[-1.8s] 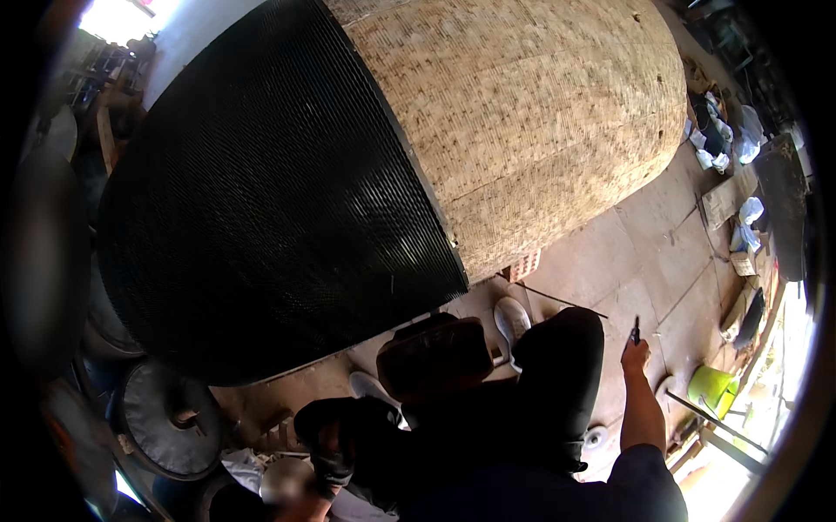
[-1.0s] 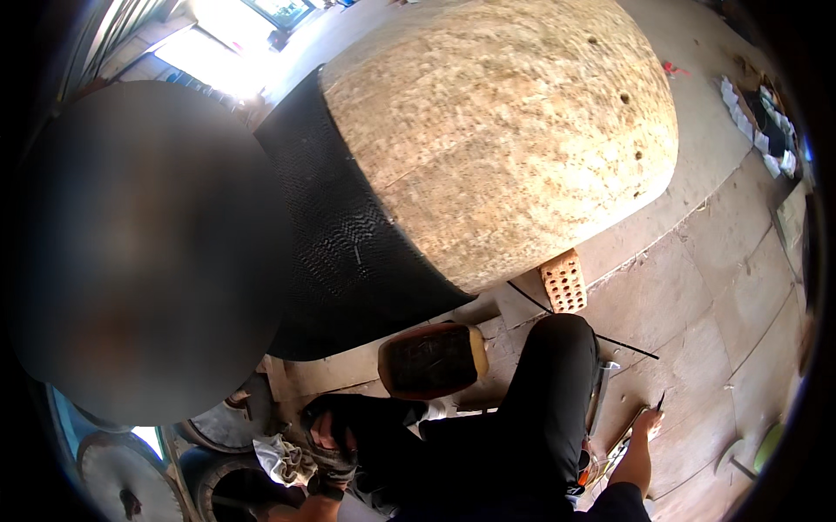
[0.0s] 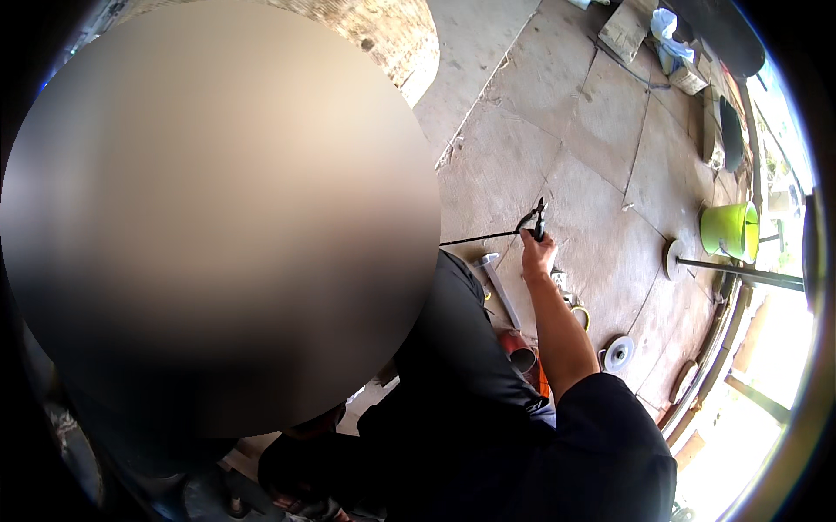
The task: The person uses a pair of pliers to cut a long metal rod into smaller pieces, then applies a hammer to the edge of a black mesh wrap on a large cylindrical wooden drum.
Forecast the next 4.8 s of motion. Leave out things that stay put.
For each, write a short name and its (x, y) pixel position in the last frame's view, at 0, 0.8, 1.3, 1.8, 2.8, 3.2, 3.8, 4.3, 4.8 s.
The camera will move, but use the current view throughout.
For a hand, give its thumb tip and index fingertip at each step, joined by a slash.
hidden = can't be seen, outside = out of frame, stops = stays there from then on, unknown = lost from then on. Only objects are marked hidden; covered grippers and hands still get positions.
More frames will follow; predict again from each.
green-and-black-handled cutting pliers: (538, 219) (537, 249) (469, 222) (261, 304) (328, 223) (322, 224) (317, 203) (280, 210) (281, 250)
long thin black strip (rod): (481, 238) (370, 269) (362, 308) (287, 354) (242, 293) (249, 290) (248, 286) (246, 282) (246, 279)
left hand: (288, 478)/(267, 479) (337, 453)/(310, 448) (352, 439)/(329, 434) (371, 327)/(301, 309) (238, 307)/(238, 283) (248, 308)/(242, 271) (246, 303)/(249, 267) (245, 303)/(246, 267) (247, 301)/(254, 267)
right hand: (522, 228)/(525, 235) (528, 271)/(533, 273) (474, 242)/(492, 241) (286, 321)/(309, 307) (354, 249)/(327, 245) (365, 256)/(365, 277) (353, 242)/(353, 260) (325, 256)/(323, 272) (323, 286)/(287, 274)

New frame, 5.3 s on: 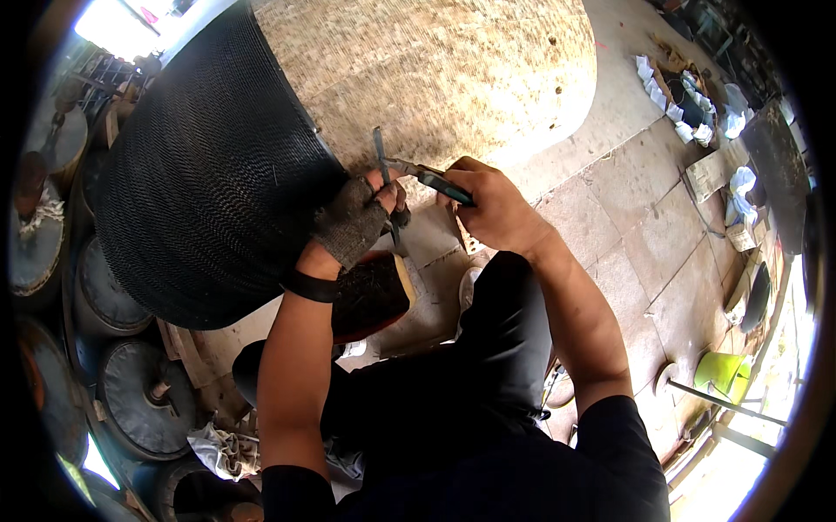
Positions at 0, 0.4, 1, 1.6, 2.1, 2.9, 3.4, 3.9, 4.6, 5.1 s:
green-and-black-handled cutting pliers: (434, 180) (455, 176) (477, 166) (495, 166) (501, 169) (519, 164) (545, 146) (549, 148) (553, 154) (565, 153)
long thin black strip (rod): (385, 176) (410, 159) (436, 157) (453, 157) (457, 160) (466, 158) (488, 146) (491, 150) (496, 157) (511, 164)
left hand: (394, 189)/(408, 177) (414, 192)/(411, 166) (429, 202)/(431, 202) (434, 199)/(434, 196) (431, 204)/(432, 200) (433, 205)/(433, 199) (446, 199)/(444, 189) (440, 201)/(442, 195) (449, 203)/(450, 198) (465, 212)/(463, 203)
right hand: (465, 206)/(446, 197) (478, 209)/(471, 213) (485, 204)/(479, 207) (500, 206)/(494, 201) (506, 207)/(500, 203) (526, 196)/(517, 191) (554, 182)/(544, 172) (559, 171)/(550, 166) (559, 174)/(553, 169) (568, 181)/(564, 178)

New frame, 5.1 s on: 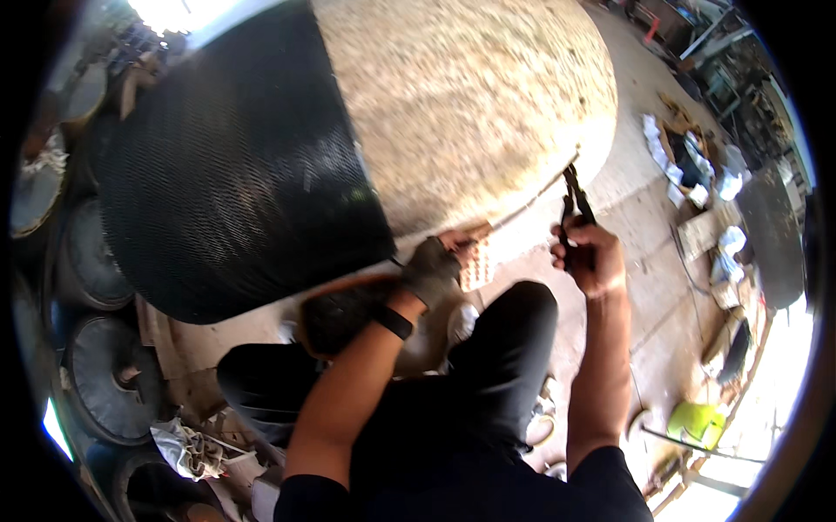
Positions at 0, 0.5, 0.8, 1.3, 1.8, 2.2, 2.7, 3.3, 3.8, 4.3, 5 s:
green-and-black-handled cutting pliers: (576, 205) (562, 199) (552, 196) (542, 187) (540, 194) (536, 195) (535, 195) (537, 206) (537, 216) (536, 223) (556, 215)
long thin black strip (rod): (522, 209) (506, 210) (504, 213) (499, 201) (488, 192) (483, 192) (479, 190) (474, 194) (474, 199) (474, 204) (500, 195)
left hand: (474, 249)/(471, 240) (451, 259)/(453, 249) (455, 263)/(456, 254) (454, 252)/(454, 247) (443, 243)/(447, 245) (439, 241)/(441, 244) (435, 239)/(436, 244) (429, 245)/(429, 248) (428, 249)/(428, 250) (427, 252)/(430, 250) (448, 252)/(449, 250)
right hand: (575, 230)/(571, 228) (557, 244)/(551, 236) (548, 248)/(542, 240) (537, 230)/(532, 222) (532, 235)/(525, 225) (526, 234)/(521, 229) (525, 232)/(519, 228) (527, 249)/(521, 245) (526, 263)/(522, 257) (528, 271)/(522, 262) (547, 268)/(541, 254)

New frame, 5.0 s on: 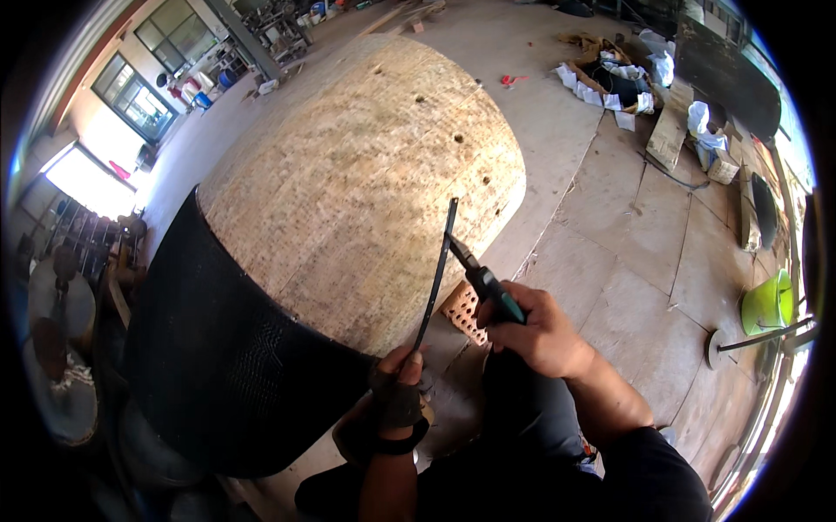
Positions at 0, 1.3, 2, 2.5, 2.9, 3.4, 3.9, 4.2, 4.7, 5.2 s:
green-and-black-handled cutting pliers: (482, 281) (458, 319) (388, 283) (375, 264) (373, 257) (378, 230) (414, 216) (416, 214) (410, 198) (451, 183)
long thin black strip (rod): (438, 277) (423, 268) (349, 248) (338, 252) (342, 258) (353, 247) (386, 244) (387, 243) (387, 238) (415, 232)
left hand: (417, 353)/(421, 347) (410, 364)/(383, 330) (392, 346)/(403, 330) (390, 343)/(401, 328) (386, 342)/(401, 332) (388, 337)/(386, 323) (403, 333)/(411, 325) (402, 330)/(411, 323) (411, 330)/(408, 321) (418, 327)/(422, 321)
right hand: (496, 334)/(485, 324) (488, 349)/(463, 345) (436, 316)/(419, 310) (412, 297)/(405, 297) (406, 290)/(399, 293) (411, 277)/(404, 278) (432, 247)/(426, 247) (434, 244)/(428, 245) (439, 235)/(427, 232) (462, 204)/(452, 208)

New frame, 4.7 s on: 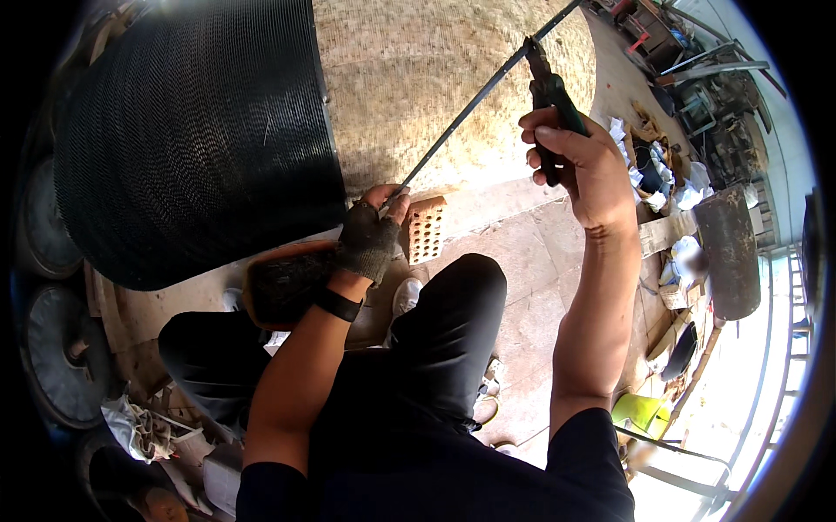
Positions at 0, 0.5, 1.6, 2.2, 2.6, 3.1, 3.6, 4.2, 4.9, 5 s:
green-and-black-handled cutting pliers: (546, 89) (551, 111) (476, 173) (460, 178) (476, 192) (516, 181) (518, 187) (502, 211) (444, 248) (464, 245)
long thin black strip (rod): (473, 102) (488, 120) (458, 62) (480, 60) (512, 72) (517, 121) (515, 132) (519, 109) (509, 92) (507, 86)
left hand: (407, 199)/(404, 191) (418, 199)/(419, 199) (411, 185)/(415, 153) (430, 192)/(431, 180) (434, 202)/(435, 174) (422, 197)/(418, 180) (430, 191)/(423, 181) (435, 190)/(437, 178) (424, 191)/(427, 176) (421, 186)/(424, 171)
right hand: (545, 131)/(529, 123) (546, 131)/(532, 127) (506, 218)/(471, 173) (512, 216)/(470, 183) (510, 229)/(486, 219) (526, 232)/(508, 223) (524, 235)/(507, 226) (507, 255)/(491, 238) (439, 285)/(428, 239) (449, 295)/(435, 240)

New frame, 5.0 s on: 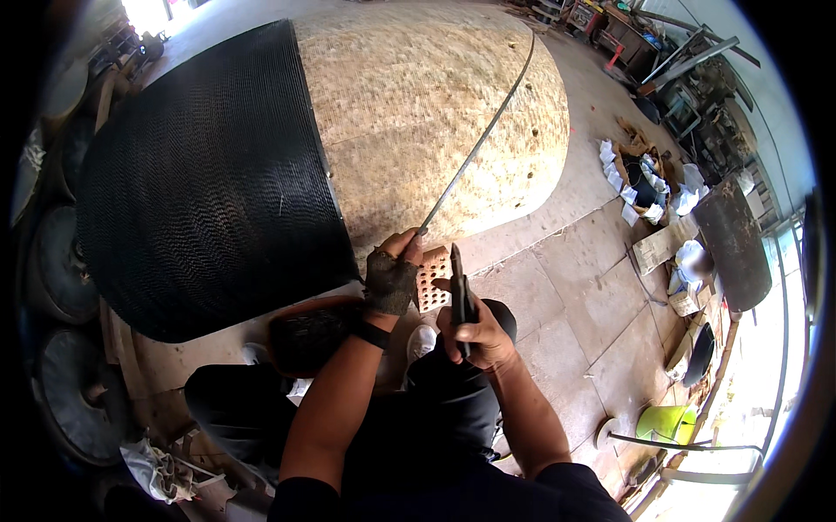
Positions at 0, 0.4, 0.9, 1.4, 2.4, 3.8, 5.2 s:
green-and-black-handled cutting pliers: (460, 290) (445, 305) (468, 272) (463, 261) (470, 280) (477, 293) (460, 315)
long thin black strip (rod): (482, 138) (471, 131) (488, 144) (502, 163) (514, 226) (523, 229) (433, 282)
left hand: (417, 242)/(418, 227) (409, 239)/(412, 227) (421, 239)/(425, 229) (428, 245)/(431, 239) (445, 265)/(444, 263) (444, 276)/(446, 266) (438, 277)/(430, 276)
right hand: (449, 336)/(435, 289) (452, 333)/(424, 301) (457, 311)/(462, 300) (492, 294)/(472, 265) (472, 301)/(474, 285) (479, 319)/(472, 286) (462, 347)/(442, 319)

